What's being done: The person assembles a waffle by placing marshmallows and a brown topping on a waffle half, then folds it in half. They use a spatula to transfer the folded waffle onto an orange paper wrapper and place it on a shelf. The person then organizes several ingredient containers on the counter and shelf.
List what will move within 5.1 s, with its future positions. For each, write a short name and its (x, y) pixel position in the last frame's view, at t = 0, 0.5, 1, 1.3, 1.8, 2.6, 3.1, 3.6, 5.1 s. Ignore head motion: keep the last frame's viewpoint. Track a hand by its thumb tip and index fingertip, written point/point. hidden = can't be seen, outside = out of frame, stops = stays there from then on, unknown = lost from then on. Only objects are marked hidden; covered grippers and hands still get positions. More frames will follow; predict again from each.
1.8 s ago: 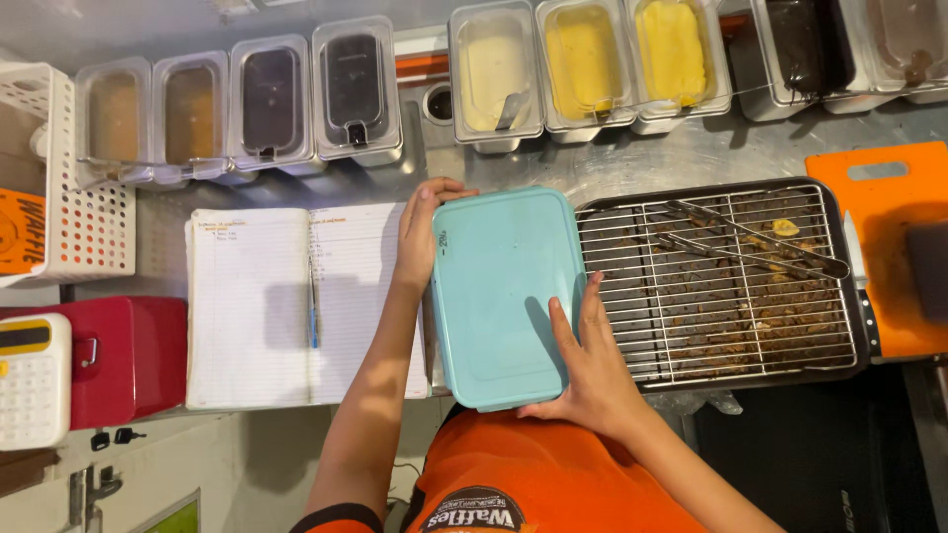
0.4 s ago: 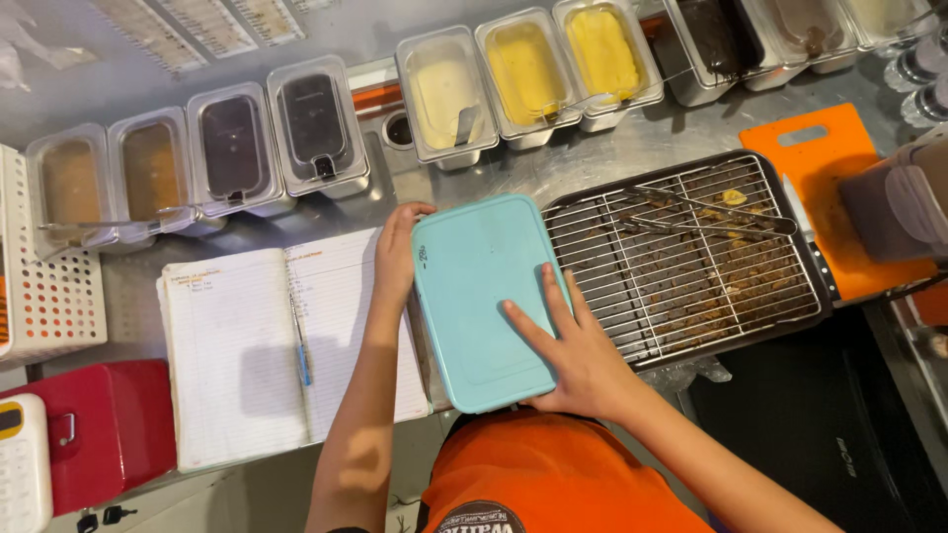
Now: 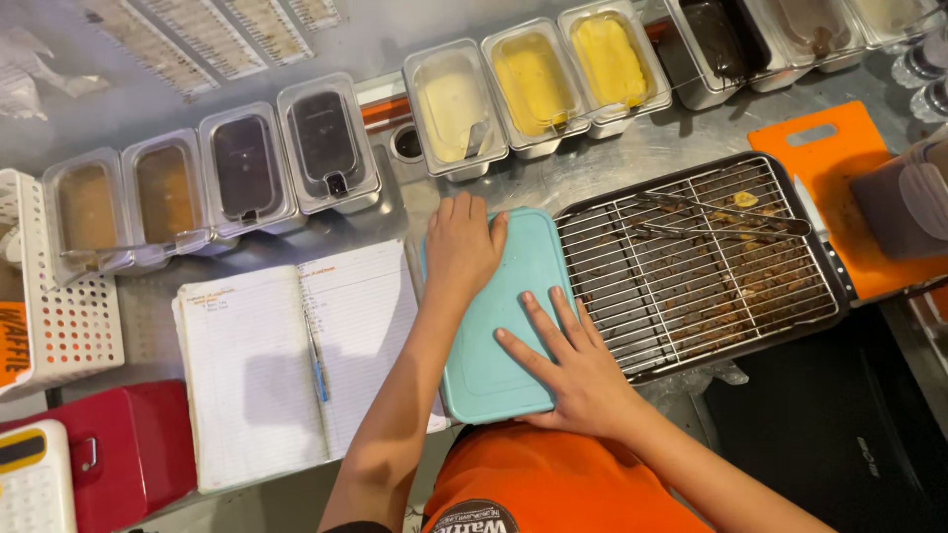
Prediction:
teal-lidded marshmallow container: (501, 315) (501, 313) (496, 310) (527, 281) outside outside outside stops
clear container of brown powder: (933, 170) (933, 170) (933, 170) (933, 170) (933, 170) (933, 170) (933, 170) outside (784, 323)
left hand: (505, 218)/(484, 217) (467, 243)/(434, 202) (450, 297)/(449, 265) (503, 271)/(502, 235) outside outside outside outside (698, 299)/(675, 262)
right hand: (518, 421)/(498, 334) (536, 352)/(579, 273) (535, 350)/(566, 294) (600, 375)/(612, 292) outside outside outside outside (855, 324)/(831, 296)

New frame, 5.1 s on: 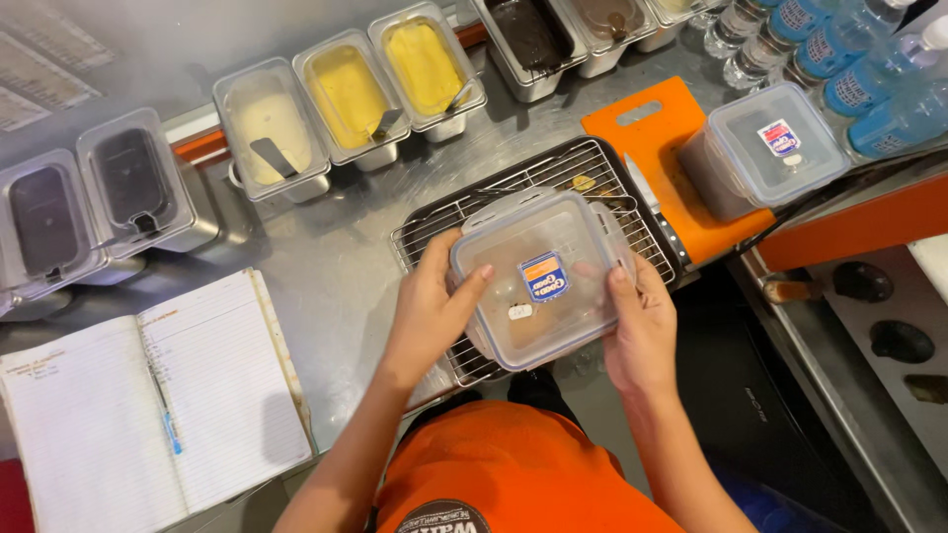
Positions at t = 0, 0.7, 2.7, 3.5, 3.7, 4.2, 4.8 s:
clear container of brown powder: (541, 278) (508, 288) outside hidden hidden hidden hidden
clear container of dark topping: (763, 151) (763, 151) (763, 151) (763, 151) (763, 151) (774, 146) outside
left hand: (478, 268)/(464, 236) (460, 242)/(455, 222) outside outside outside (728, 120)/(710, 132) outside
right hand: (622, 269)/(612, 246) (564, 294)/(580, 252) outside outside outside (765, 190)/(786, 169) outside

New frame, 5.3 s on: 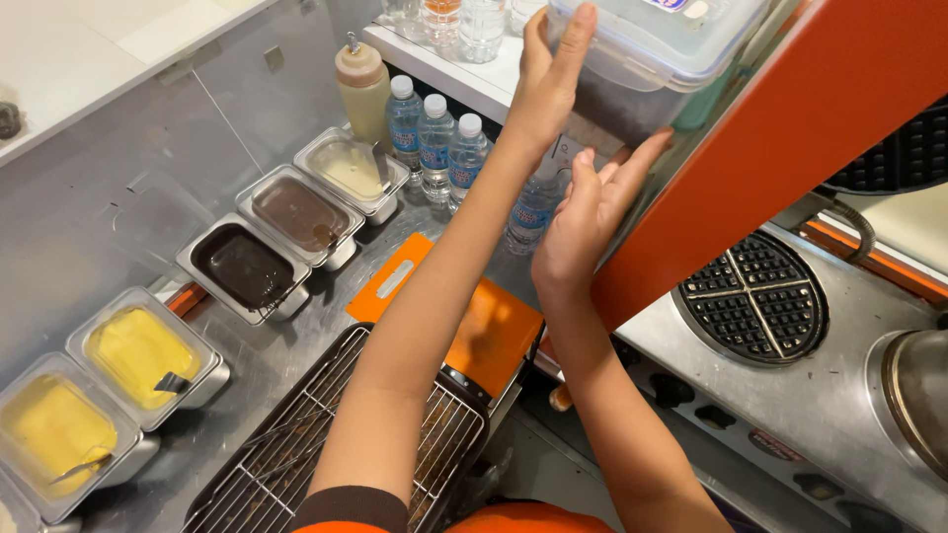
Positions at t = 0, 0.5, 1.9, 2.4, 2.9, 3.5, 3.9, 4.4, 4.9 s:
clear container of brown powder: hidden hidden outside outside outside outside (513, 20) (6, 260) (226, 428)
clear container of dark topping: (659, 52) (669, 48) (481, 306) (533, 298) (504, 311) (502, 292) (504, 316) (583, 29) outside
left hand: (582, 19)/(565, 2) (620, 106)/(590, 5) outside outside outside outside outside outside (162, 479)/(164, 433)
right hand: (584, 159)/(663, 127) (594, 155)/(665, 128) (548, 328)/(519, 311) (564, 334)/(531, 321) (548, 341)/(525, 331) (554, 326)/(519, 315) (571, 337)/(532, 319) (619, 11)/(589, 0) outside

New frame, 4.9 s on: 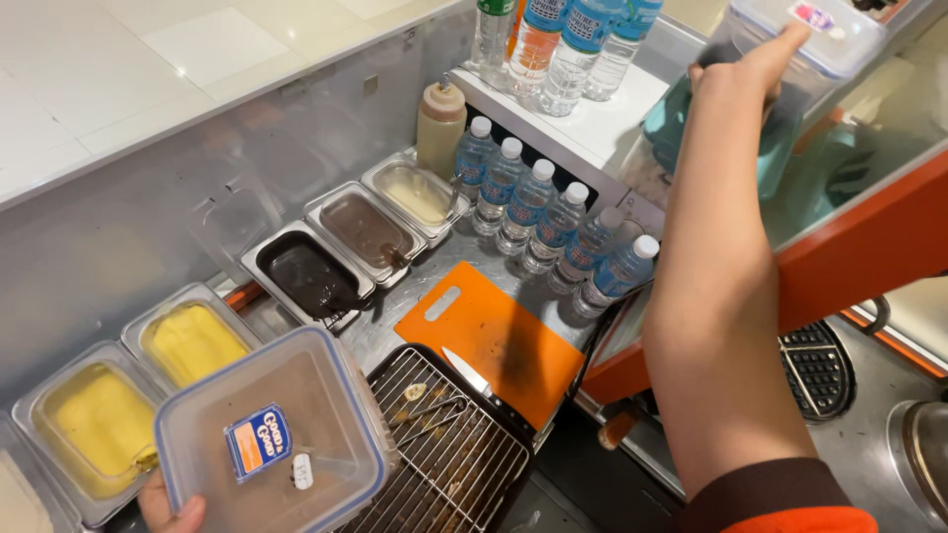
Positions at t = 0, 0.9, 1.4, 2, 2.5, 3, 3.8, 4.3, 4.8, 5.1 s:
clear container of brown powder: (274, 441) (360, 421) (637, 138) (758, 83) (759, 82) (768, 82) (770, 70) (764, 66) (761, 67) (770, 62)
clear container of dark topping: (792, 52) (816, 49) (931, 5) (931, 5) (931, 5) (931, 5) (931, 5) outside outside (844, 6)
left hand: (201, 490)/(204, 441) (287, 436)/(276, 401) (554, 113)/(546, 89) (701, 39)/(696, 49) (705, 137)/(702, 82) (713, 138)/(684, 92) outside outside/(744, 9) outside/(721, 4) (694, 6)/(697, 25)
right hand: (812, 5)/(765, 48) (792, 11)/(781, 19) (658, 309)/(700, 244) (644, 197)/(702, 171) (657, 183)/(703, 163) (659, 172)/(706, 158) (649, 162)/(715, 148) (676, 135)/(722, 137) (681, 132)/(727, 136) (677, 133)/(731, 137)

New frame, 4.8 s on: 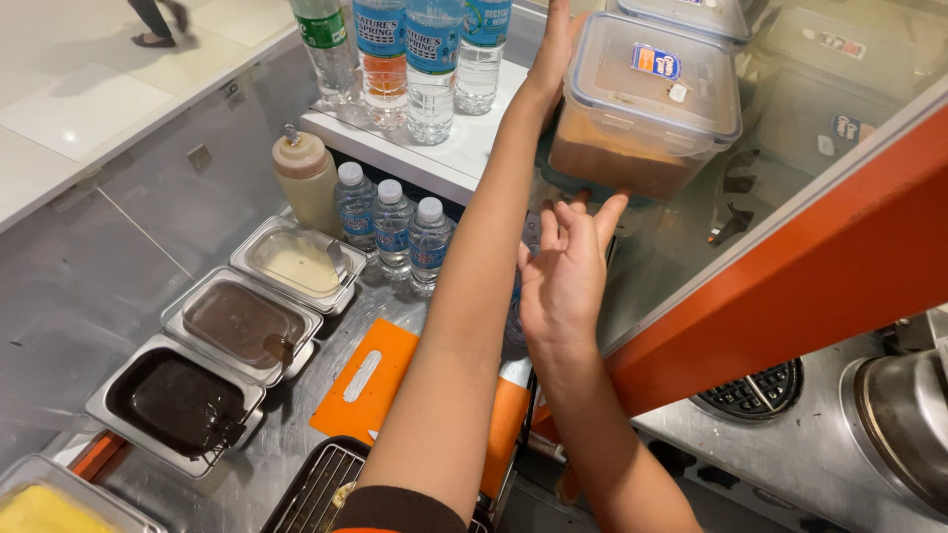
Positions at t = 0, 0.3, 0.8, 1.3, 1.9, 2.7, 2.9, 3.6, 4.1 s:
clear container of brown powder: (646, 107) (653, 105) (667, 114) (667, 114) hidden hidden hidden hidden hidden
clear container of dark topping: (681, 18) (721, 26) (721, 26) hidden hidden hidden hidden hidden hidden
black tray with wire rack: (326, 489) (326, 489) (326, 489) (326, 489) outside outside outside outside hidden
left hand: outside/(596, 17) (565, 29)/(574, 47) (553, 54)/(585, 70) (485, 183)/(514, 190) outside outside outside outside unknown
right hand: (567, 210)/(624, 192) (562, 213)/(628, 193) (564, 223)/(631, 199) (510, 419)/(495, 366) (455, 532)/(449, 494) outside outside outside unknown

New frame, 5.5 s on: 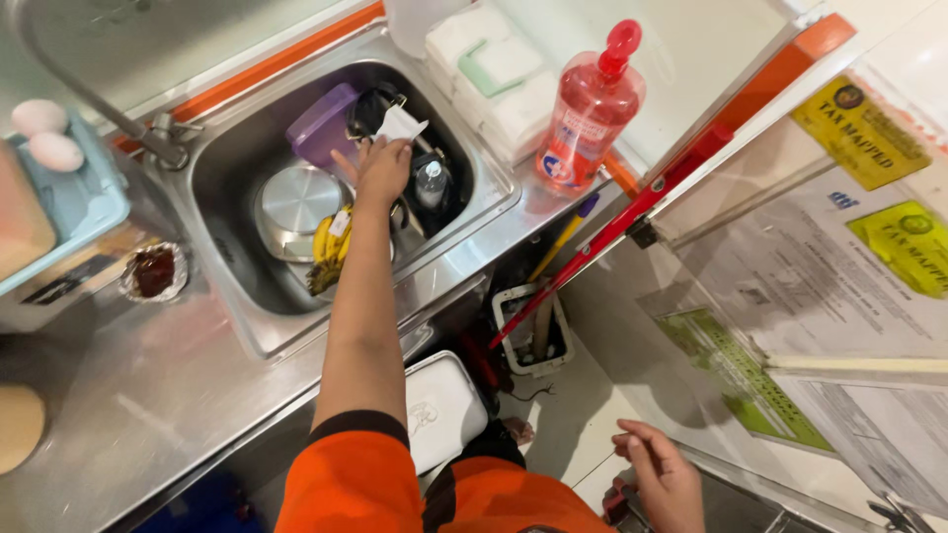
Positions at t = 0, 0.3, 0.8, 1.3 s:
white tissue: (400, 126) (406, 129) (787, 412) (945, 415)
left hand: (404, 150)/(405, 145) (403, 143)/(397, 149) (685, 413)/(714, 378) (734, 338)/(720, 340)
right hand: (634, 441)/(624, 424) (635, 451)/(625, 435) (708, 412)/(666, 392) (820, 469)/(720, 419)

